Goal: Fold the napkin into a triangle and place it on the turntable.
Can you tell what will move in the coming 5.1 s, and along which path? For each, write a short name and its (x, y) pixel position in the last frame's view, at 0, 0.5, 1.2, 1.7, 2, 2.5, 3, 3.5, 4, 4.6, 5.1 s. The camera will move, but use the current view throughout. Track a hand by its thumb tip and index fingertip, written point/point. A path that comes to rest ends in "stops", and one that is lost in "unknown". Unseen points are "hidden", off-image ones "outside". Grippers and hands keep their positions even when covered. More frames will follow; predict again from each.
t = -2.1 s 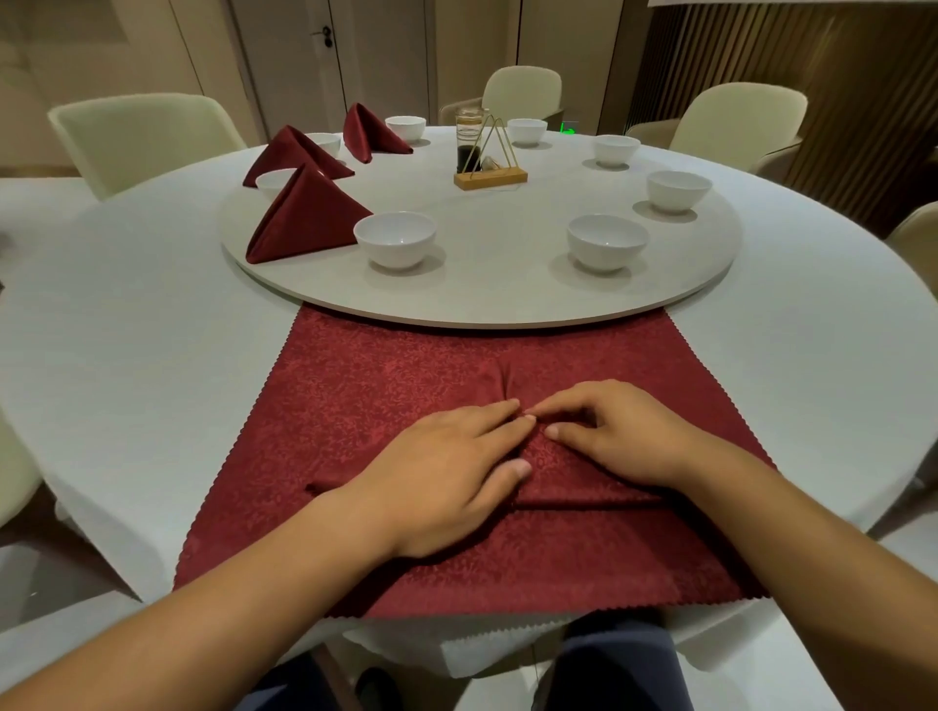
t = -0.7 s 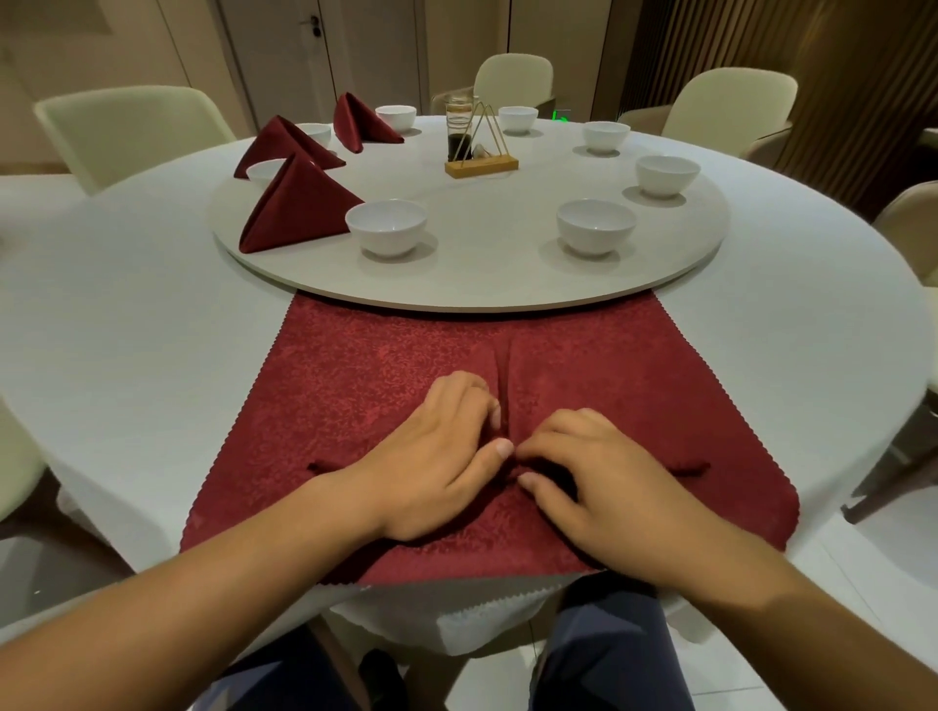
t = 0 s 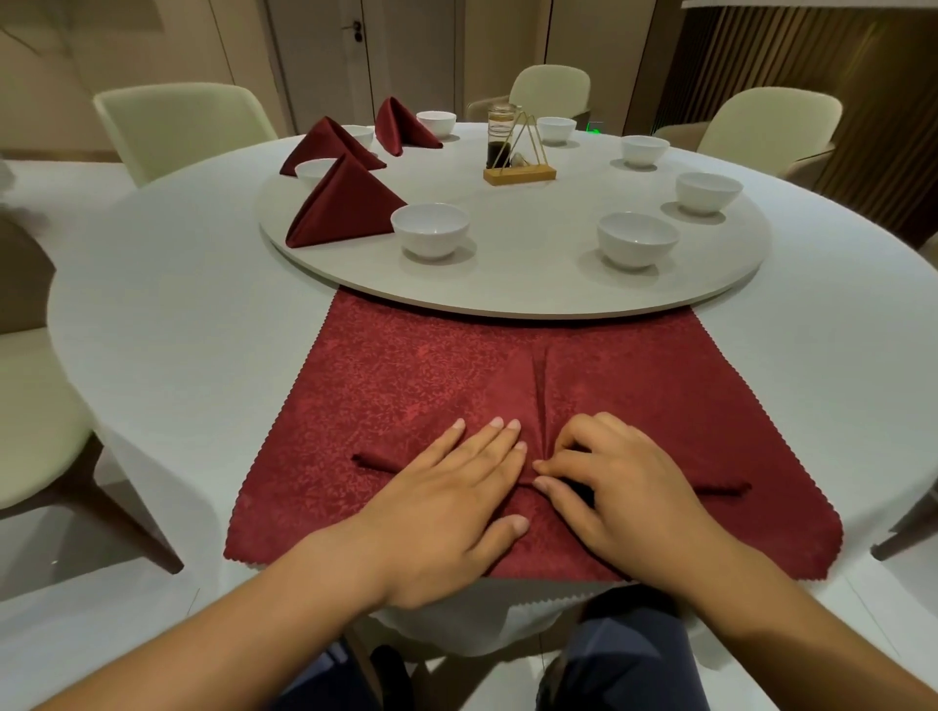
red cloth napkin: (539, 428) (531, 435) (562, 434) (571, 432) (575, 433) (552, 423) (535, 429) (540, 434) (536, 441) (550, 443) (565, 443)
left hand: (527, 514)/(531, 433) (460, 475)/(447, 395) (547, 485)/(558, 456) (573, 474)/(563, 470) (571, 482)/(570, 455) (519, 422)/(508, 446) (491, 431)/(459, 353) (482, 424)/(496, 365) (526, 445)/(510, 384) (524, 449)/(506, 386) (550, 462)/(559, 392)
right hand: (537, 479)/(533, 475) (543, 481)/(533, 473) (664, 492)/(653, 483) (652, 501)/(649, 481) (664, 485)/(661, 477) (589, 439)/(580, 385) (565, 402)/(554, 390) (573, 418)/(556, 405) (557, 431)/(540, 402) (598, 479)/(591, 400) (579, 482)/(563, 406)

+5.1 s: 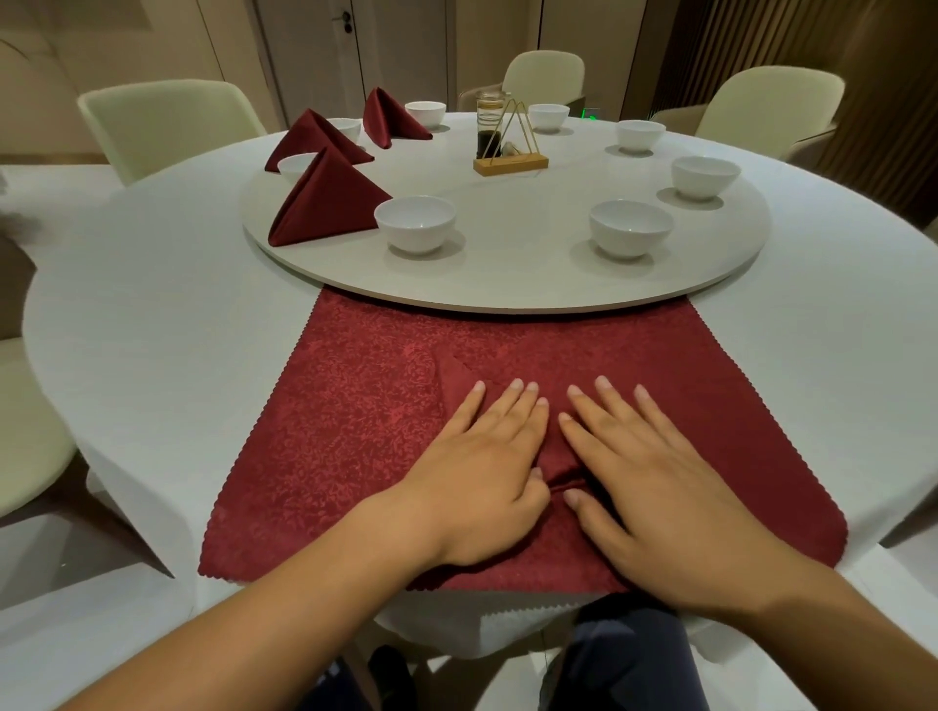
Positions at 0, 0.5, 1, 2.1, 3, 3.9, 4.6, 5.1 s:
red cloth napkin: (554, 446) (512, 446) (522, 442) (530, 429) (531, 370) (528, 246) (520, 227) (520, 227)
left hand: (539, 466)/(548, 391) (485, 409)/(474, 352) (522, 470)/(524, 403) (495, 385)/(507, 335) (537, 297)/(533, 276) (533, 196)/(527, 172) (519, 295)/(511, 285) (530, 318)/(520, 273)
right hand: (567, 488)/(552, 406) (546, 513)/(521, 433) (544, 519)/(523, 433) (548, 397)/(566, 394) (538, 286)/(548, 285) (536, 179)/(547, 177) (546, 307)/(537, 286) (535, 315)/(521, 286)

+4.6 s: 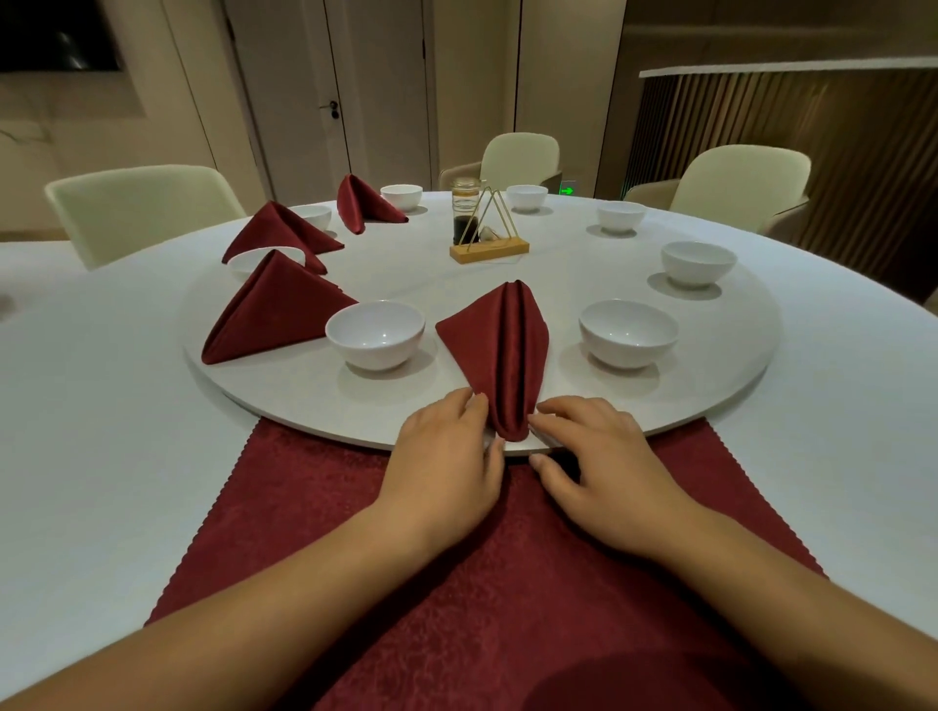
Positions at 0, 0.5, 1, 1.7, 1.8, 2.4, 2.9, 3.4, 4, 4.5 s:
round white turntable: (487, 290) (487, 290) (487, 290) (487, 290) (486, 294) (486, 296) (487, 296) (488, 300) (481, 310) (481, 310)
left hand: (501, 437)/(491, 417) (515, 466)/(501, 400) (506, 489)/(500, 426) (472, 497)/(471, 439) (471, 490)/(470, 446) (480, 519)/(469, 449) (480, 499)/(464, 425) (457, 478)/(438, 413) (428, 480)/(405, 415) (466, 595)/(453, 514)
right hand: (535, 457)/(523, 419) (522, 471)/(503, 419) (530, 480)/(506, 433) (598, 473)/(599, 419) (593, 478)/(594, 419) (530, 517)/(514, 436) (554, 493)/(550, 422) (579, 474)/(571, 411) (545, 489)/(542, 414) (631, 645)/(636, 634)

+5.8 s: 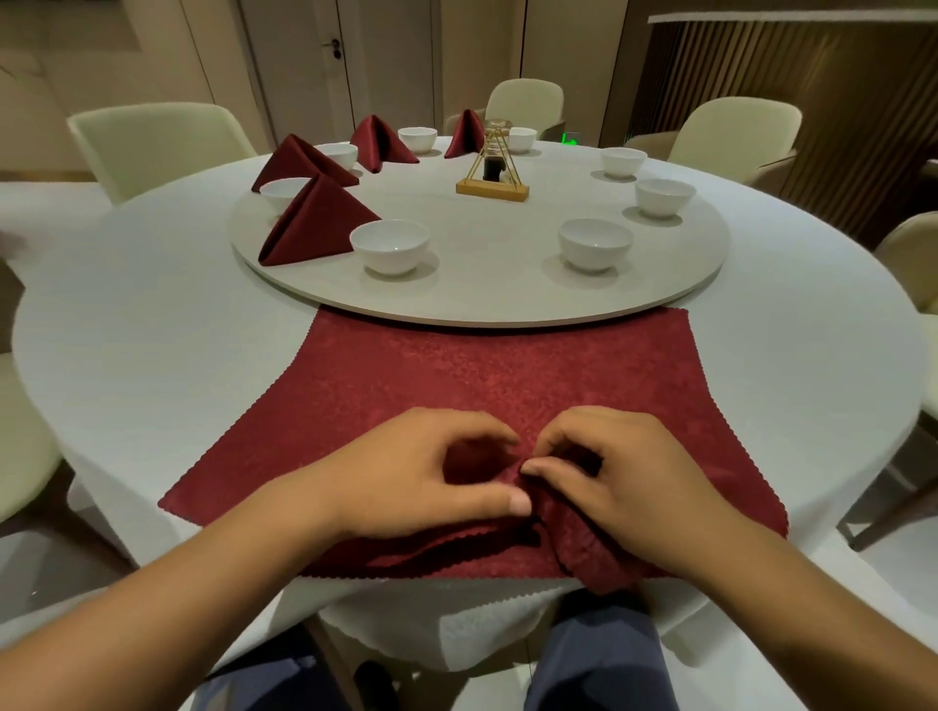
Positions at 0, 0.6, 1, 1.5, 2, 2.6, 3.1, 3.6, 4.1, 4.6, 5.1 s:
red cloth napkin: (506, 418) (497, 449) (489, 440) (489, 424) (494, 432) (488, 442) (485, 406) (501, 401) (498, 433) (505, 430) (503, 425)
left hand: (525, 499)/(524, 438) (444, 469)/(403, 474) (454, 490)/(432, 469) (444, 392)/(433, 389) (467, 458)/(459, 450) (474, 476)/(471, 416) (467, 400)/(449, 352) (478, 462)/(482, 436) (452, 492)/(462, 480) (477, 472)/(486, 414) (478, 472)/(482, 414)
right hand: (523, 470)/(533, 467) (568, 483)/(569, 498) (522, 462)/(534, 477) (525, 391)/(539, 376) (535, 365)/(553, 368) (503, 442)/(492, 394) (495, 428)/(489, 395) (549, 458)/(541, 440) (573, 496)/(562, 492) (567, 500)/(547, 429) (549, 468)/(544, 445)

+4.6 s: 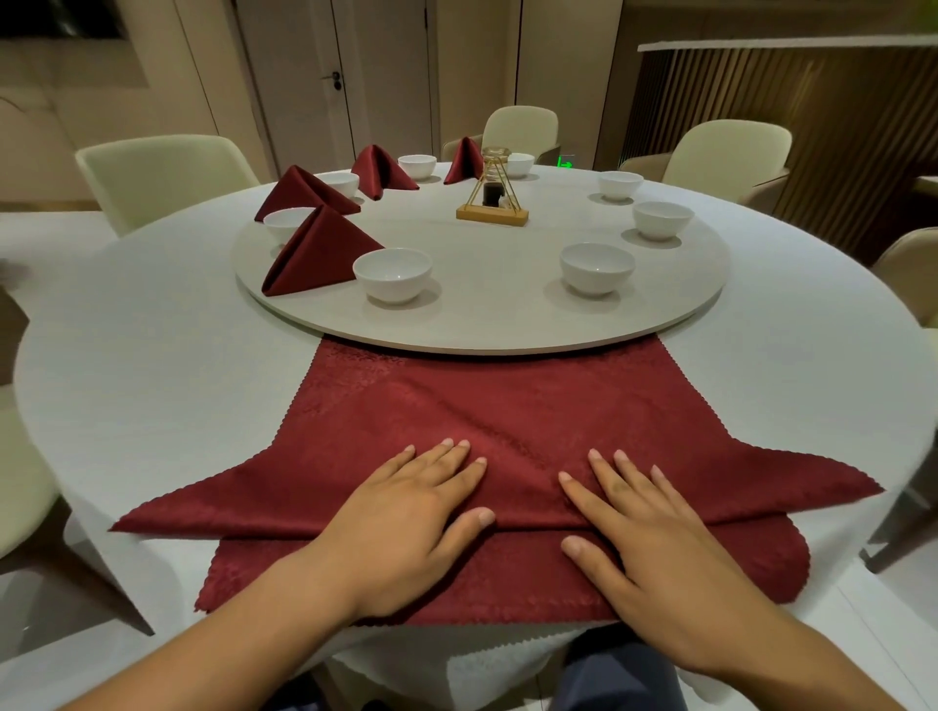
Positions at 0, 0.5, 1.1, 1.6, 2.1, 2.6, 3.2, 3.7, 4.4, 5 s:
red cloth napkin: (513, 462) (510, 456) (523, 447) (543, 463) (506, 467) (508, 462) (504, 464) (522, 469) (485, 456) (441, 468)
left hand: (488, 511)/(494, 447) (488, 509)/(490, 446) (518, 483)/(537, 434) (538, 500)/(536, 436) (648, 481)/(640, 424) (651, 493)/(642, 433) (655, 493)/(643, 431) (645, 477)/(636, 444) (546, 571)/(520, 472) (321, 540)/(299, 453)
right hand: (581, 540)/(556, 462) (562, 505)/(554, 478) (520, 510)/(539, 495) (694, 494)/(704, 492) (714, 494)/(718, 487) (795, 486)/(783, 481) (789, 479)/(789, 481) (707, 508)/(697, 505) (529, 491)/(507, 444) (508, 491)/(483, 445)

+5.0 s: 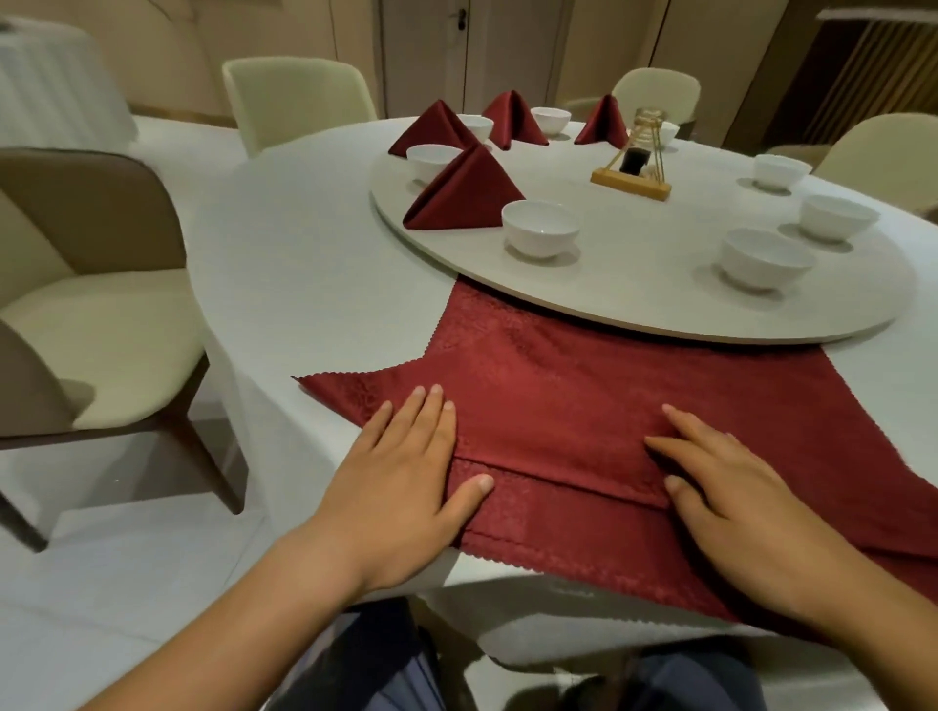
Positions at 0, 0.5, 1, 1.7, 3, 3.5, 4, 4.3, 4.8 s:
red cloth napkin: (601, 432) (573, 423) (609, 434) (697, 445) (675, 461) (651, 450) (643, 430) (634, 428) (623, 426)
left hand: (488, 473)/(455, 385) (403, 407)/(364, 358) (589, 463)/(593, 450) (712, 519)/(698, 500) (660, 523)/(653, 479) (669, 531)/(657, 452) (656, 511)/(669, 424) (640, 508)/(674, 427) (624, 536)/(633, 472)
right hand: (662, 472)/(636, 420) (602, 465)/(584, 411) (623, 501)/(611, 460) (772, 512)/(760, 522) (784, 381)/(800, 381) (769, 385)/(762, 381) (746, 360)/(767, 368) (721, 364)/(731, 365) (705, 369)/(722, 369)

